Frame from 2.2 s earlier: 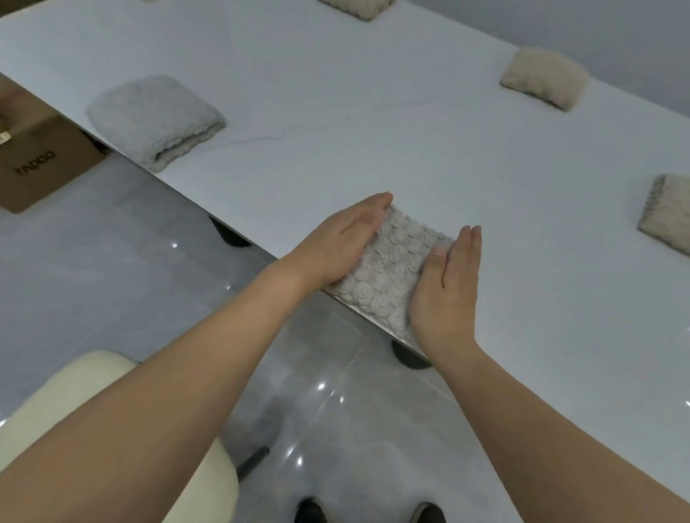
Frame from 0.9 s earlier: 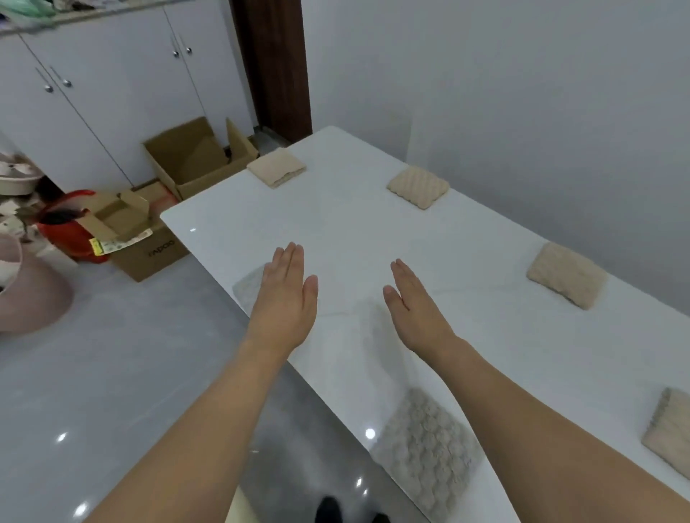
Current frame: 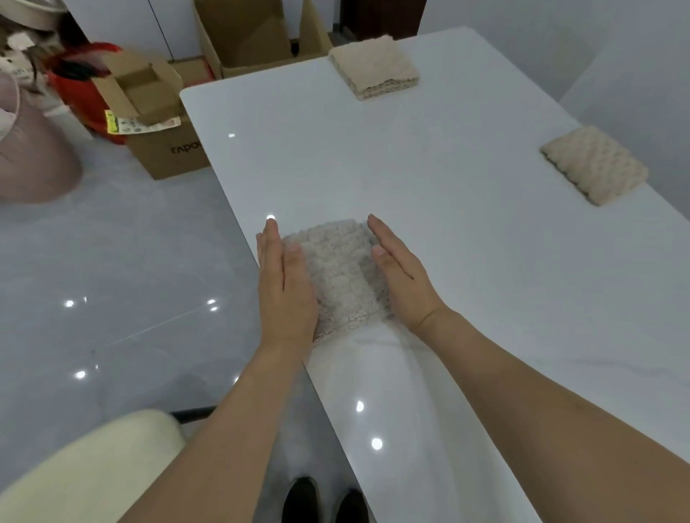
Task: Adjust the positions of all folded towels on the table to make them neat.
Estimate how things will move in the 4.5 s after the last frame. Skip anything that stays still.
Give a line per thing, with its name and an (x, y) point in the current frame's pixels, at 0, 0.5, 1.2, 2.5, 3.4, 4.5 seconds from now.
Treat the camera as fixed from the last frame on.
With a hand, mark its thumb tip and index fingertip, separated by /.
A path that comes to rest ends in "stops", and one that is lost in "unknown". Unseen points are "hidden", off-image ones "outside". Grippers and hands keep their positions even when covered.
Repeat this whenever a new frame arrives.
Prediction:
gray fluffy folded towel: (336, 278) (337, 278) (334, 283) (324, 275) (382, 216) hidden
left hand: (289, 245)/(271, 219) (303, 248)/(281, 224) (310, 216)/(305, 198) (352, 231)/(373, 217) (539, 109)/(548, 93) (606, 103)/(603, 109)
right hand: (374, 249)/(370, 224) (366, 250)/(361, 224) (407, 280)/(421, 258) (397, 269)/(435, 272) (614, 160)/(641, 163) (644, 159)/(656, 159)

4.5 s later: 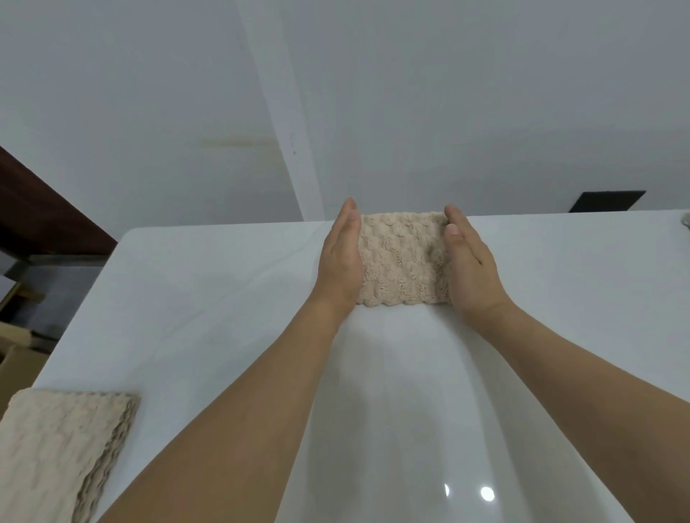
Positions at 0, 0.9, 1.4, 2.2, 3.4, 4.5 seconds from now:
left hand: (355, 212)/(352, 203) (375, 245)/(373, 219) (395, 172)/(416, 180) (421, 195)/(445, 211) (381, 208)/(394, 182) (69, 309)/(100, 270)
right hand: (450, 228)/(449, 208) (454, 262)/(479, 248) (435, 264)/(484, 265) (433, 251)/(484, 258) (411, 264)/(462, 247) (118, 377)/(164, 332)

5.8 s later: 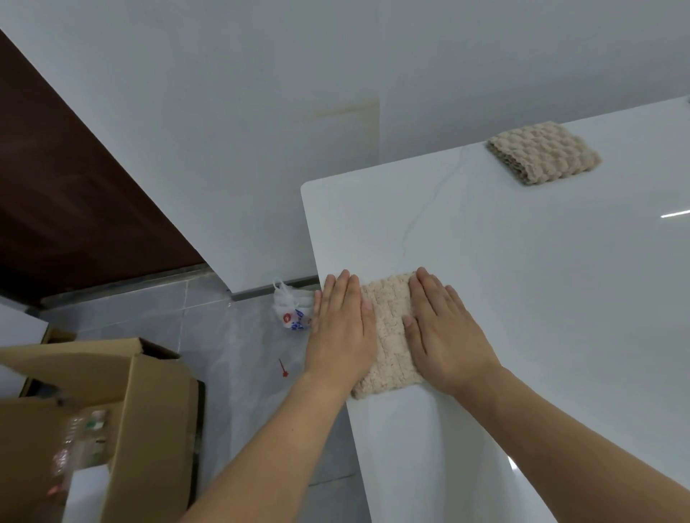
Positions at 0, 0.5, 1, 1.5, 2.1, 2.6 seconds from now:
left hand: (361, 299)/(351, 273) (363, 303)/(350, 273) (364, 303)/(350, 275) (368, 260)/(383, 246) (398, 263)/(426, 267) (399, 293)/(426, 277)
right hand: (410, 313)/(416, 277) (410, 314)/(418, 281) (412, 312)/(422, 280) (475, 329)/(504, 312) (442, 341)/(487, 336) (428, 335)/(474, 329)

